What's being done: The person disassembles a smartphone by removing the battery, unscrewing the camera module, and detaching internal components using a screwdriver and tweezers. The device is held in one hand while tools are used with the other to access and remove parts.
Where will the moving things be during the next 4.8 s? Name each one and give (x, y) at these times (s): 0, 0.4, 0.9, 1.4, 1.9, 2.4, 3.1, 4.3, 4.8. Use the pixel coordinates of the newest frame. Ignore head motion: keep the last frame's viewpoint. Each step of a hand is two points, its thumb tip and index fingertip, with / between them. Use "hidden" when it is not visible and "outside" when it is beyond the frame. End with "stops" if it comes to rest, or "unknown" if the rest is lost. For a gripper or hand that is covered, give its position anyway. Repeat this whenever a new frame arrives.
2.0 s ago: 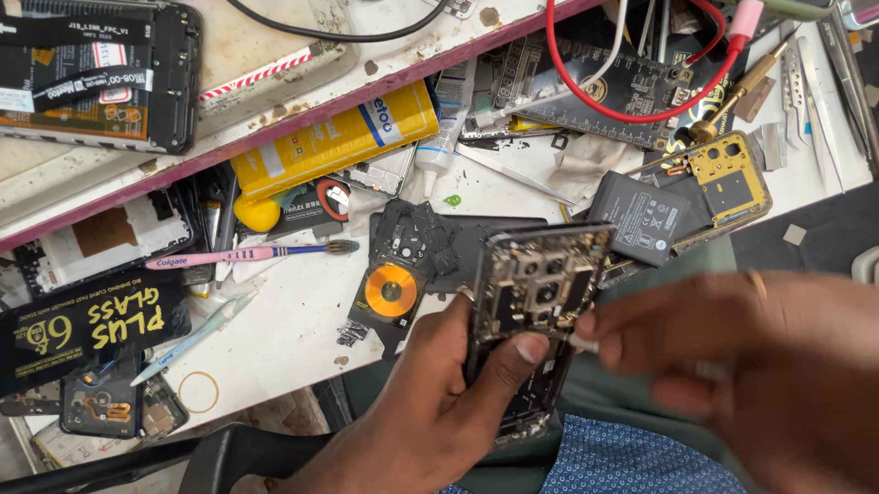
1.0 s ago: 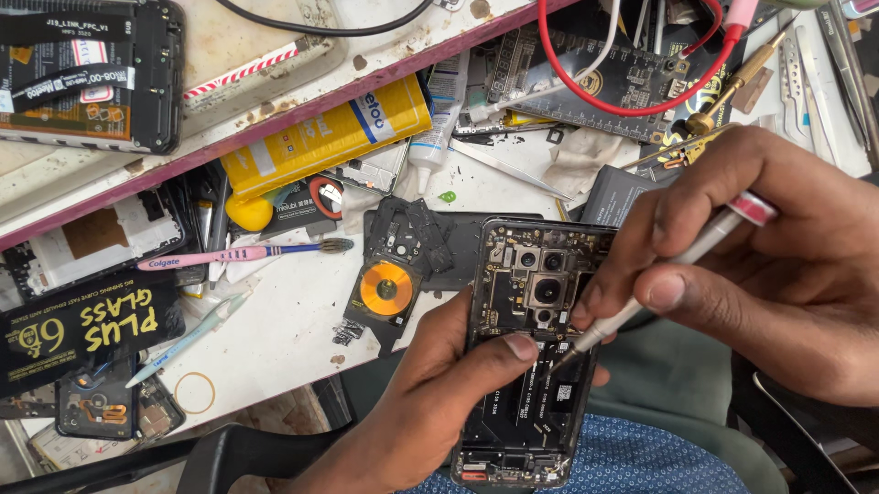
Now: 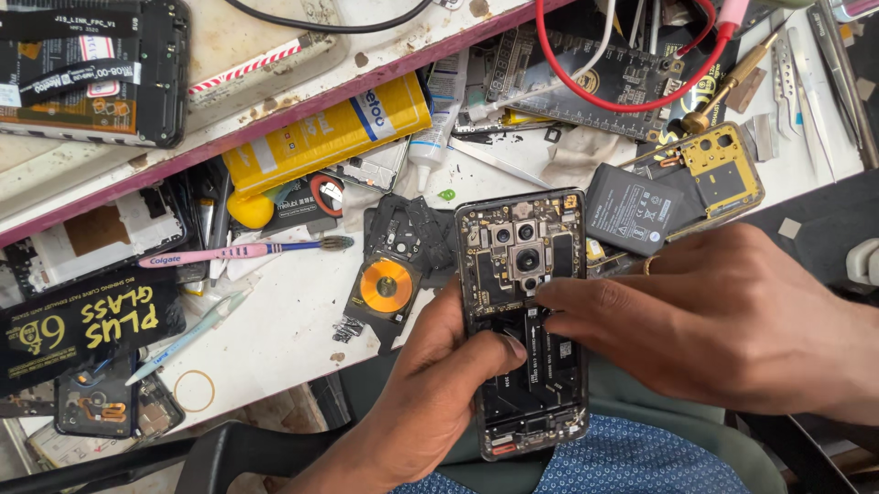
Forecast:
opened black smartphone: (526, 325) (528, 326) (502, 298) (512, 305) (521, 319) (508, 310) (476, 319) (504, 325) (502, 294)
silver screwdriver with red cap: (642, 310) (614, 337) (619, 328) (624, 318) (621, 342) (635, 320) (624, 424) (658, 311) (683, 329)
tiny camera module: (570, 202) (563, 193) (542, 169) (555, 178) (574, 195) (551, 185) (515, 188) (527, 181) (557, 173)
left hand: (515, 347)/(529, 285) (522, 347)/(540, 284) (487, 342)/(518, 263) (504, 343)/(517, 270) (508, 354)/(527, 281) (501, 353)/(516, 272) (362, 255)/(527, 257) (456, 331)/(534, 253) (532, 336)/(523, 262)
right hand: (585, 340)/(566, 293) (583, 344)/(564, 304) (581, 362)/(581, 341) (583, 316)/(571, 291) (591, 351)/(574, 318) (565, 344)/(561, 290) (568, 386)/(551, 357) (590, 318)/(585, 291) (587, 342)/(587, 291)

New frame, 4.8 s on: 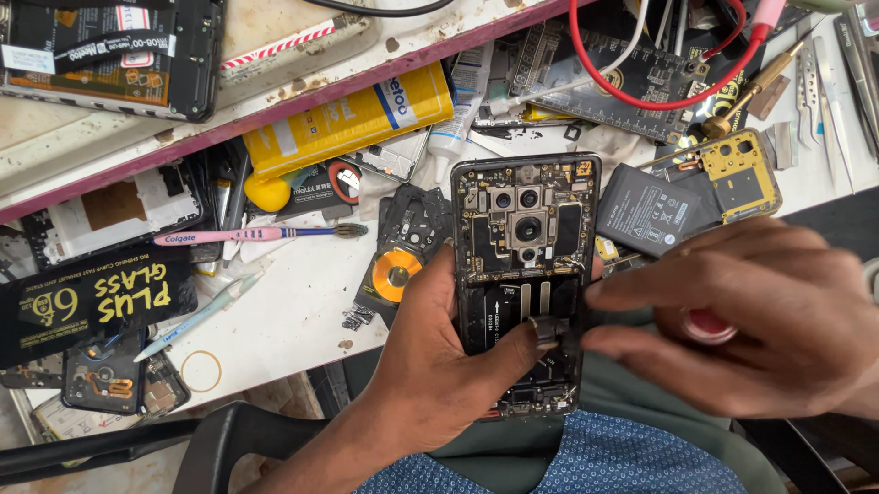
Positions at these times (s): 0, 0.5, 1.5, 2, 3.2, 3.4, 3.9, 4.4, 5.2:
opened black smartphone: (522, 285) (528, 296) (508, 293) (513, 269) (532, 308) (532, 313) (534, 315) (481, 341) (409, 342)
silver screwdriver with red cap: (705, 325) (747, 250) (729, 253) (722, 251) (698, 256) (686, 235) (661, 285) (650, 233) (466, 159)
tiny camera module: (584, 167) (600, 182) (564, 179) (554, 145) (580, 199) (576, 202) (587, 205) (524, 225) (402, 224)
left hand: (551, 328)/(544, 255) (548, 317)/(552, 260) (532, 290)/(532, 248) (503, 282)/(524, 239) (543, 298)/(563, 266) (534, 289)/(566, 256) (527, 288)/(563, 256) (426, 265)/(513, 250) (340, 277)/(423, 258)
right hand: (605, 335)/(609, 284) (664, 216)/(676, 194) (648, 220)/(648, 201) (643, 213)/(640, 196) (726, 120)/(644, 158) (669, 126)/(631, 143) (595, 253)/(592, 246) (602, 145)/(574, 150) (515, 171)/(473, 116)

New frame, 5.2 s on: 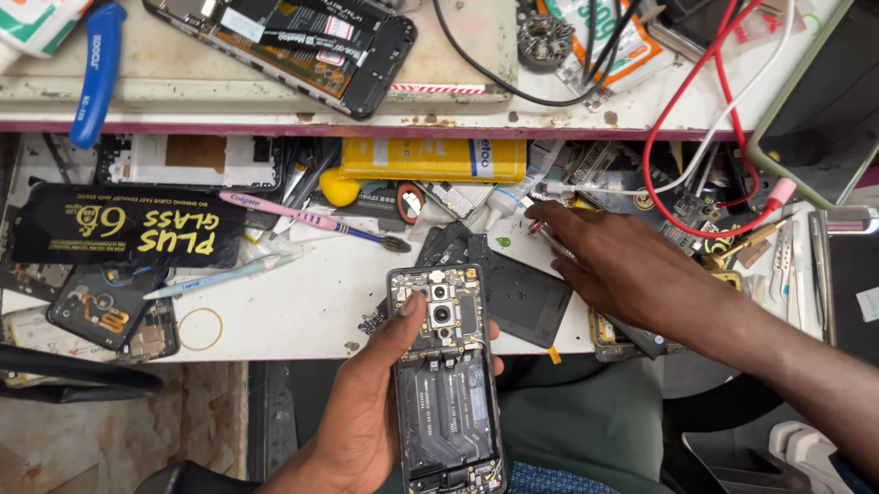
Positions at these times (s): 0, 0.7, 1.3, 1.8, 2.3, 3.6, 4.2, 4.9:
opened black smartphone: (445, 377) (459, 385) (459, 385) (480, 378) (527, 381) (506, 387) (516, 388) (516, 388)
silver screwdriver with red cap: (556, 242) (577, 260) stops
long steel tweezers: (529, 209) (544, 210) (549, 215) (582, 235) (741, 316) (662, 390) (675, 381) (679, 379)
tiny camera module: (471, 273) (491, 283) (490, 280) (516, 276) (551, 279) (537, 283) (546, 284) (550, 286)
left hand: (409, 300)/(470, 308) (429, 304)/(487, 317) (430, 302)/(489, 320) (468, 290)/(516, 312) (503, 286)/(564, 316) (531, 295)/(546, 323) (518, 281)/(561, 319) (503, 271)/(564, 323)
right hand: (557, 262)/(535, 209) (587, 247)/(558, 223) (576, 243)/(568, 224) (601, 272)/(588, 225) (698, 302)/(725, 285) (624, 380)/(620, 348) (636, 373)/(641, 332) (643, 372)/(640, 329)

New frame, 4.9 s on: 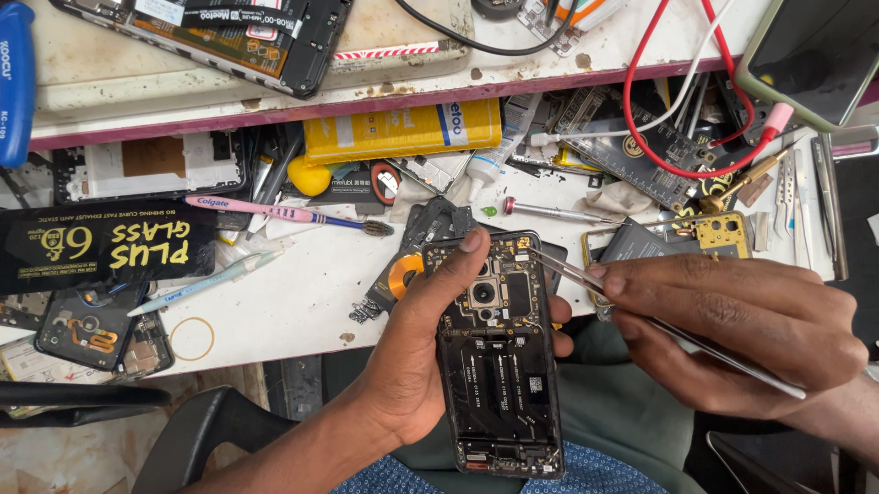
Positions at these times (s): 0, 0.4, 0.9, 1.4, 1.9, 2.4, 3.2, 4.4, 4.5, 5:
opened black smartphone: (496, 354) (496, 355) (486, 343) (442, 310) (454, 317) (476, 333) stops
long steel tweezers: (665, 325) (658, 323) (692, 291) (609, 239) (611, 240) (647, 309) (574, 342) (583, 357) (583, 357) (585, 342)
tiny camera module: (523, 243) (522, 246) (528, 240) (530, 272) (529, 267) (521, 265) stops
left hand: (468, 233)/(543, 280) (467, 232)/(543, 281) (447, 217)/(520, 265) (379, 200)/(448, 222) (401, 200)/(469, 228) (435, 209)/(507, 249) (475, 247)/(496, 250) (471, 247)/(486, 250) (470, 249)/(485, 252) (462, 241)/(489, 252)
right hand: (629, 322)/(620, 277) (615, 317)/(613, 284) (647, 281)/(641, 253) (594, 248)/(577, 248) (589, 254)/(586, 252) (606, 319)/(592, 282) (572, 349)/(551, 313) (557, 342)/(540, 310) (556, 339)/(539, 307) (561, 336)/(547, 304)

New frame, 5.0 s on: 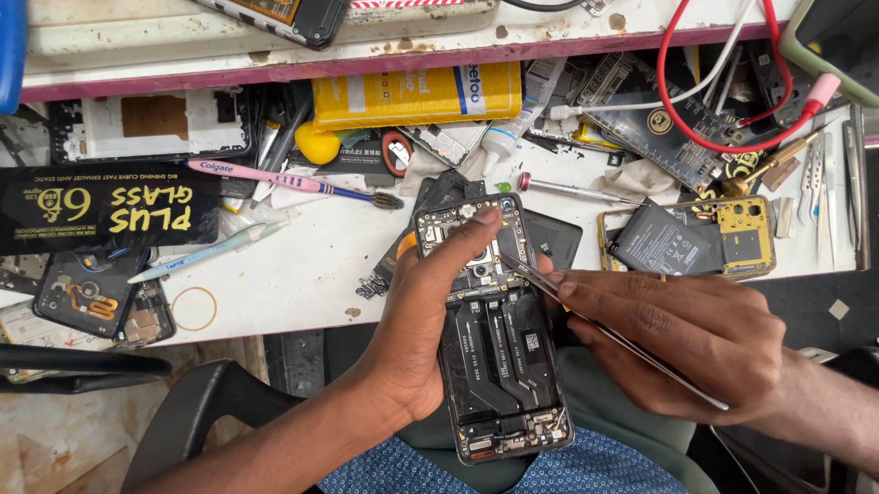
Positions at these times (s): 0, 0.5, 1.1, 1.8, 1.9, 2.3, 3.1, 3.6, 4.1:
long steel tweezers: (613, 332) (568, 301) (632, 348) (632, 338) (634, 338) (652, 343) (649, 340) (655, 342) (660, 326)
left hand: (485, 220)/(511, 234) (529, 265)/(541, 252) (533, 268)/(541, 260) (536, 266)/(540, 259) (538, 268)/(541, 260) (554, 281)/(546, 261) (555, 283)/(548, 267) (558, 286)/(551, 267) (566, 292)/(564, 272)
right hand: (585, 325)/(575, 289) (597, 325)/(572, 291) (584, 322)/(573, 288) (592, 332)/(574, 308) (585, 333)/(577, 308) (605, 343)/(596, 319) (608, 348)/(594, 321) (612, 351)/(604, 327) (624, 325)/(605, 295)

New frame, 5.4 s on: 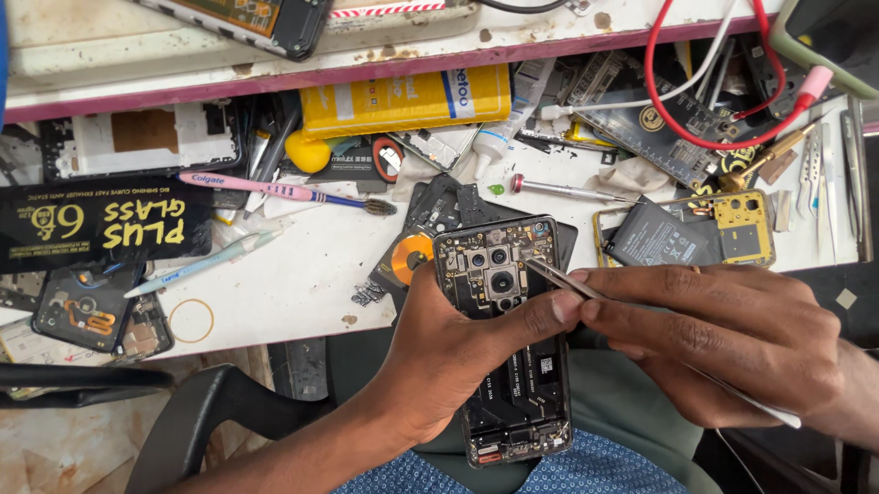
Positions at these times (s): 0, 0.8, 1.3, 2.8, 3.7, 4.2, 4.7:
opened black smartphone: (505, 340) (533, 336) (529, 338) (427, 371) (467, 356) (527, 340) (539, 337)
long steel tweezers: (663, 343) (665, 337) (681, 346) (572, 325) (565, 352) (636, 355) (557, 340)
left hand: (568, 305)/(570, 281) (597, 295)/(592, 269) (594, 301)/(584, 275) (461, 315)/(480, 299) (370, 238)/(511, 269) (468, 209)/(582, 258) (467, 214)/(578, 254)
right hand: (613, 332)/(597, 301) (630, 316)/(614, 291) (640, 326)/(623, 303) (541, 323)/(508, 301) (523, 357)/(512, 322) (591, 352)/(582, 310) (569, 390)/(541, 325)

